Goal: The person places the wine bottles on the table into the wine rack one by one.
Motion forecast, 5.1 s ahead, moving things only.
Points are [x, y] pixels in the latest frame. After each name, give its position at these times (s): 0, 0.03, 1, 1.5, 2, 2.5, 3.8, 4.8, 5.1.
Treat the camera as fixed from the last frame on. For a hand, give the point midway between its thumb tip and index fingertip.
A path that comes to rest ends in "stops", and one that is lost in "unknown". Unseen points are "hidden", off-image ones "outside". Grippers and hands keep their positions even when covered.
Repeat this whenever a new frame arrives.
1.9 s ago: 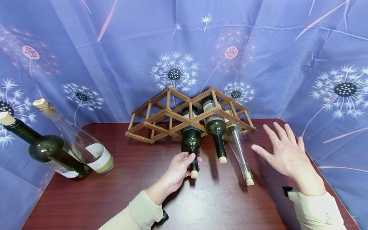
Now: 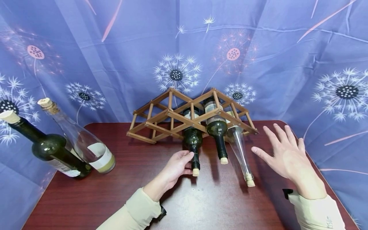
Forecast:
left hand: [197, 155] [196, 154] [176, 145] [166, 140] [150, 134] [119, 129] [74, 125] [82, 125] [83, 125]

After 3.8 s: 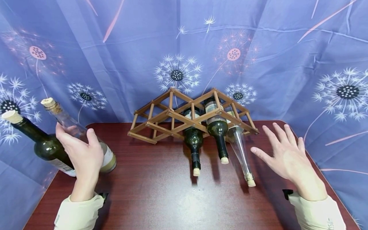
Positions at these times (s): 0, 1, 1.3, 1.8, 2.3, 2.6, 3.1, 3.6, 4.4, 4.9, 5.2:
clear wine bottle with white and yellow label: [85, 140] [87, 139] [87, 138] [96, 135] [104, 135] [100, 135] [96, 136] [102, 134] [114, 129] [120, 129] [125, 129]
left hand: [75, 125] [83, 125] [84, 125] [96, 125] [105, 126] [102, 127] [94, 126] [98, 124] [105, 120] [108, 119] [111, 118]

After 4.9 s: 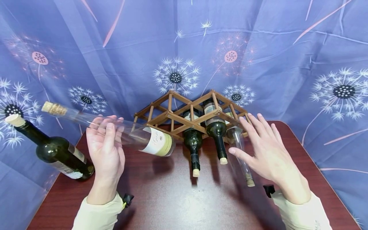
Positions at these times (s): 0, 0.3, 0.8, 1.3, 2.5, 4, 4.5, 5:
clear wine bottle with white and yellow label: [120, 131] [124, 131] [130, 131] [138, 130] [155, 133] [170, 133] [175, 130] [181, 127]
left hand: [108, 121] [111, 120] [116, 119] [123, 119] [139, 121] [149, 123] [153, 123] [159, 131]
right hand: [237, 135] [232, 136] [224, 137] [212, 139] [193, 146] [202, 139] [207, 135] [214, 132]

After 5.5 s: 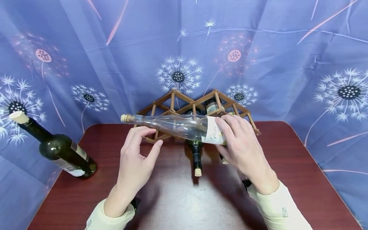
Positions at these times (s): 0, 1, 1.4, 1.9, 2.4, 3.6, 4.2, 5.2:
clear wine bottle with white and yellow label: [186, 127] [185, 134] [186, 136] [185, 139] [182, 139] [172, 141] [164, 143] [152, 147]
left hand: [161, 136] [169, 137] [169, 137] [169, 140] [167, 140] [155, 143] [147, 147] [136, 154]
right hand: [218, 131] [217, 134] [217, 136] [216, 138] [216, 139] [218, 139] [226, 140] [246, 142]

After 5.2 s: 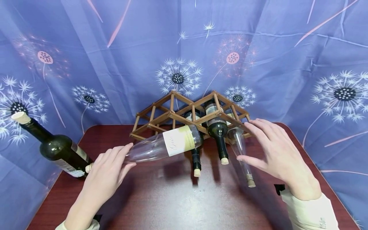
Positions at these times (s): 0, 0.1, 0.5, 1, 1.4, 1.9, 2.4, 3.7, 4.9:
clear wine bottle with white and yellow label: [152, 148] [151, 148] [146, 152] [142, 154] [141, 155] [141, 153] [142, 151] [150, 152] [161, 158]
left hand: [136, 154] [135, 155] [131, 160] [127, 164] [127, 165] [127, 164] [129, 163] [137, 166] [156, 177]
right hand: [244, 142] [246, 143] [250, 142] [253, 143] [256, 144] [257, 145] [258, 144] [260, 144] [261, 143]

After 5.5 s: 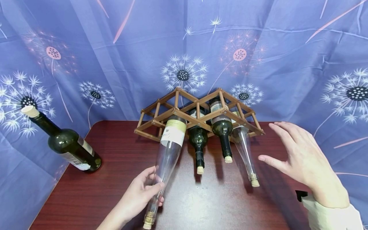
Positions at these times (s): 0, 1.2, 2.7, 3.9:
clear wine bottle with white and yellow label: [168, 158] [173, 153] [175, 136] [176, 128]
left hand: [164, 175] [170, 168] [174, 150] [175, 140]

